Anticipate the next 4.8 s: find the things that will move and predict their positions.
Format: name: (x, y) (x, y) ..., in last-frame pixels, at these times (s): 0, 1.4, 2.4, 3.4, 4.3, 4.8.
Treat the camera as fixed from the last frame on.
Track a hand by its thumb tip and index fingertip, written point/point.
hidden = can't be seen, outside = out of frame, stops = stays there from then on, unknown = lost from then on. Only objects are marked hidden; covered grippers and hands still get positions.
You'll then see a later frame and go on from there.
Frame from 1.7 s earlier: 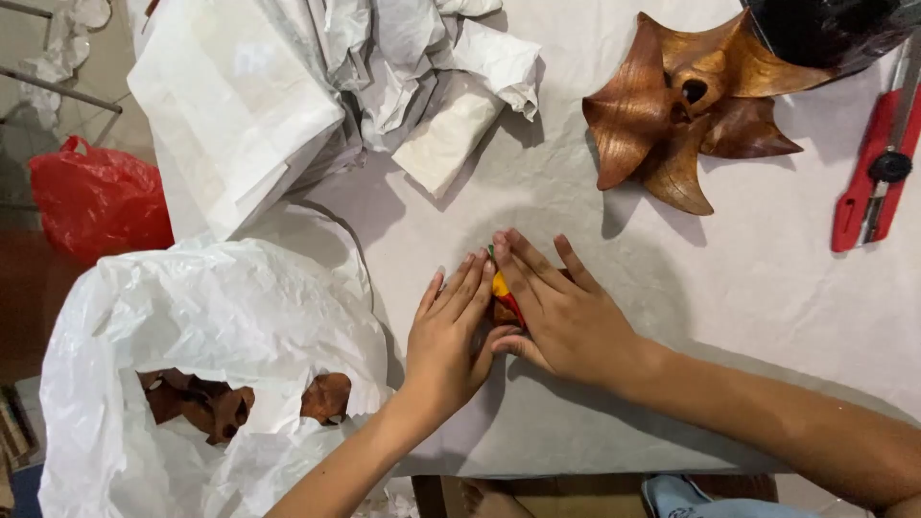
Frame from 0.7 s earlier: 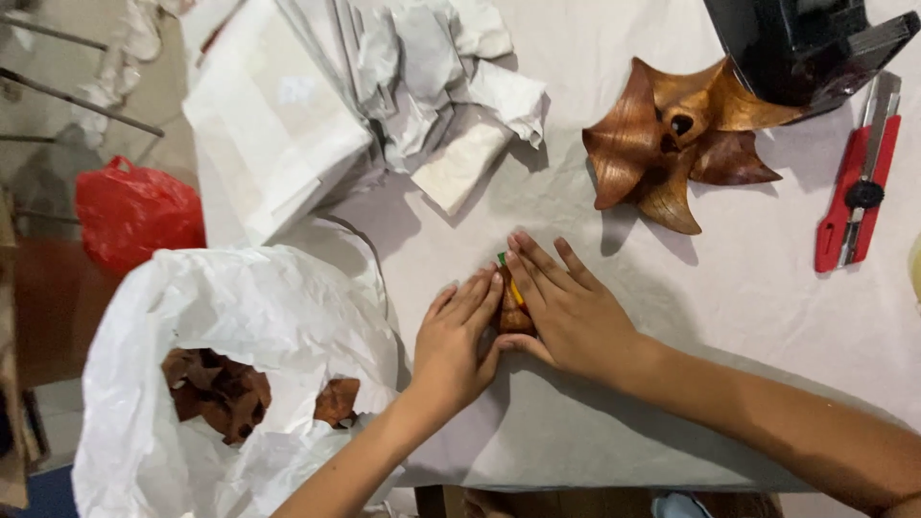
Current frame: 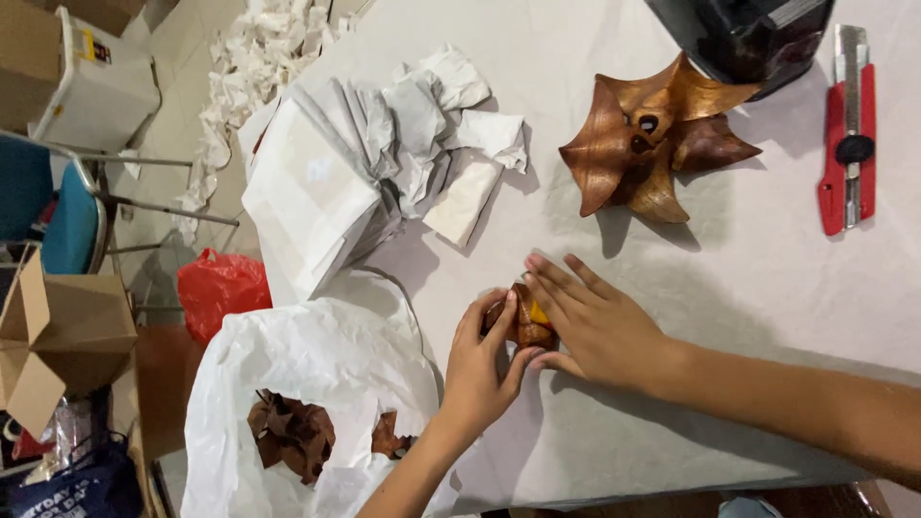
small red, yellow and green cloth: (537, 308) (553, 326) (535, 322) (535, 314) (540, 315) (544, 316)
left hand: (537, 346)/(514, 292) (537, 341)/(509, 289) (535, 340)/(508, 290) (528, 340)/(506, 290) (512, 328)/(513, 292) (505, 336)/(471, 293)
right hand: (531, 368)/(527, 277) (546, 389)/(532, 289) (524, 358)/(514, 284) (521, 358)/(516, 275) (581, 328)/(560, 329) (567, 320)/(549, 317)

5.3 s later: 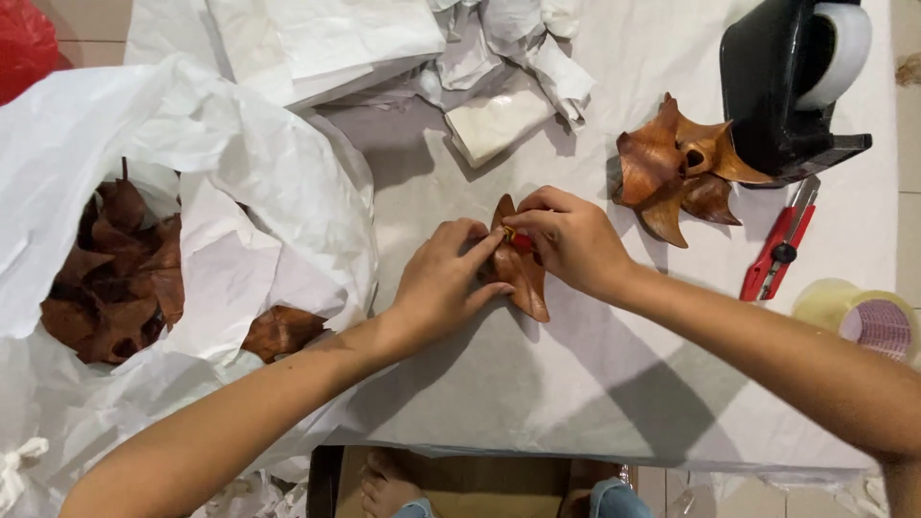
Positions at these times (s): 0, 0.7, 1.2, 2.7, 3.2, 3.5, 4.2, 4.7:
small red, yellow and green cloth: (518, 239) (516, 242) (514, 245) (514, 235) (514, 208) (510, 200) (524, 256) (512, 205)
left hand: (505, 289)/(501, 234) (496, 284)/(493, 252) (493, 288)/(487, 246) (491, 282)/(506, 229) (496, 281)/(502, 245) (496, 280)/(497, 249) (496, 282)/(488, 258) (489, 281)/(488, 252)
right hand: (526, 226)/(514, 230) (516, 211)/(520, 218) (509, 248)/(507, 239) (521, 255)/(528, 248) (529, 220)/(531, 222) (530, 216)/(530, 220) (527, 264)/(530, 251) (521, 215)/(525, 207)

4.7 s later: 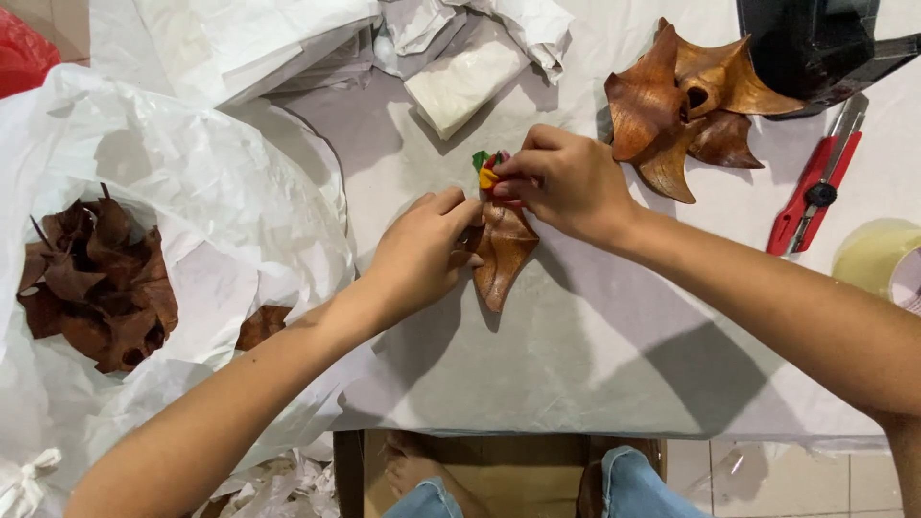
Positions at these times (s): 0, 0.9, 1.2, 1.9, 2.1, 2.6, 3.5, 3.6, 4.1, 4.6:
brown horned seed pod: (502, 243) (501, 250) (499, 249) (499, 251) (496, 248) (501, 246) (485, 248) (483, 245) (496, 249) (489, 254)
small red, yellow and green cloth: (492, 176) (513, 228) (501, 216) (466, 191) (483, 201) (494, 184) (532, 248) (526, 256) (525, 222) (498, 226)
left hand: (477, 261)/(471, 231) (480, 261)/(473, 228) (480, 260)/(473, 225) (486, 261)/(475, 227) (486, 262)/(473, 228) (481, 264)/(471, 229) (462, 222)/(466, 203) (458, 220)/(457, 206) (507, 270)/(471, 196) (508, 275)/(478, 209)
right hand: (504, 186)/(507, 176) (521, 280)/(503, 230) (508, 262)/(489, 203) (484, 282)/(474, 204) (503, 297)/(492, 216) (507, 275)/(501, 194) (542, 254)/(530, 239) (537, 257)/(527, 244) (535, 224)/(526, 209) (499, 247)/(503, 217)

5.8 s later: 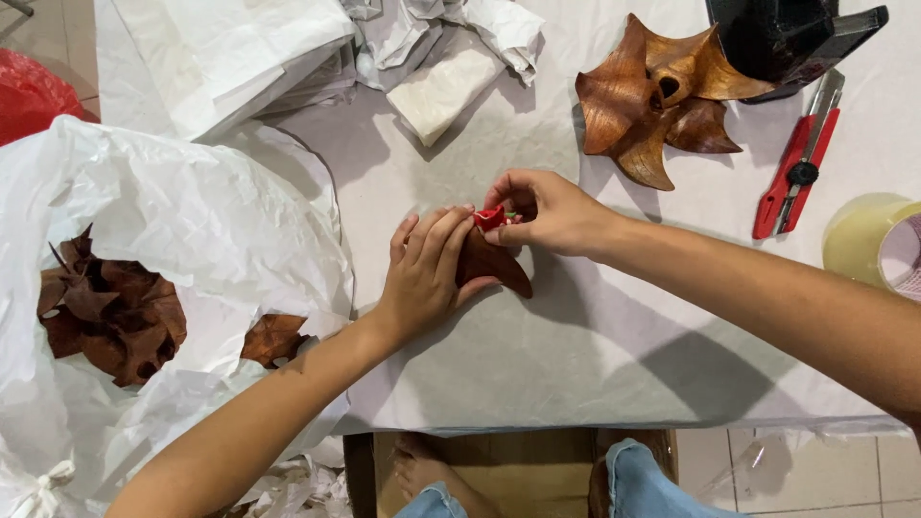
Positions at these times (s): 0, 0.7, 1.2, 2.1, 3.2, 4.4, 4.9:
brown horned seed pod: (484, 259) (481, 256) (470, 256) (486, 260) (491, 220) (495, 246) (503, 262)
small red, yellow and green cloth: (491, 219) (501, 192) (482, 219) (480, 205) (509, 264) (504, 251) (501, 242)
left hand: (499, 283)/(473, 218) (498, 281)/(467, 214) (493, 276)/(463, 211) (499, 282)/(474, 218) (472, 270)/(486, 235) (495, 274)/(497, 226) (494, 276)/(494, 228)
right hand: (490, 241)/(484, 207) (502, 188)/(495, 178) (488, 244)/(484, 222) (470, 220)/(475, 220) (499, 260)/(504, 250) (505, 332)/(497, 238) (502, 316)/(495, 219)

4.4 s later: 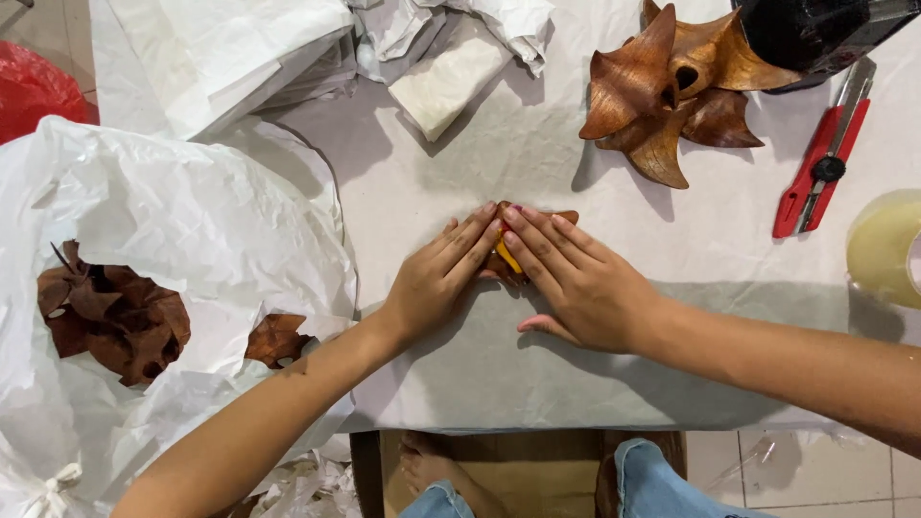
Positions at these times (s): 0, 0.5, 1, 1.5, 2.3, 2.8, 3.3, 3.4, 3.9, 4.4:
small red, yellow and green cloth: (509, 248) (507, 238) (547, 244) (529, 253) (512, 217) (546, 244) (509, 259) (502, 250) (501, 209) (535, 220)
left hand: (501, 271)/(503, 222) (499, 272)/(499, 224) (499, 271)/(494, 215) (497, 271)/(484, 207) (495, 267)/(483, 209) (501, 268)/(485, 207) (499, 269)/(485, 206) (501, 269)/(485, 206) (495, 271)/(482, 207) (499, 267)/(499, 218)
right hand: (510, 330)/(502, 234) (507, 315)/(500, 214) (555, 322)/(537, 232) (540, 335)/(521, 248) (511, 272)/(502, 194) (557, 311)/(535, 232) (517, 329)/(501, 244) (507, 321)/(491, 234) (482, 282)/(496, 188) (521, 297)/(533, 201)

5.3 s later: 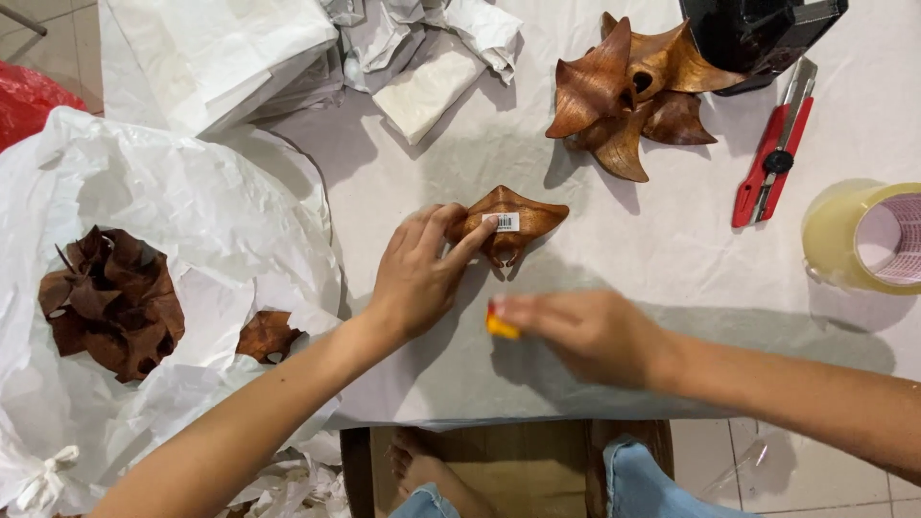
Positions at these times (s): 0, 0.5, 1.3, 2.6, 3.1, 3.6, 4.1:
brown horned seed pod: (504, 226) (488, 254) (458, 233) (477, 247) (483, 243) stops
small red, yellow and green cloth: (501, 321) (518, 264) (499, 239) (483, 176) (498, 233) (496, 185) (511, 241)
left hand: (475, 256)/(490, 217) (497, 273)/(481, 223) (481, 258)/(429, 185) (499, 277)/(467, 196) (506, 283)/(473, 198) (501, 275)/(475, 199) (505, 275)/(473, 197)
right hand: (535, 326)/(507, 315) (533, 283)/(518, 261) (523, 241)/(496, 241) (459, 278)/(462, 196) (494, 318)/(489, 235) (482, 283)/(483, 187) (518, 272)/(500, 226)

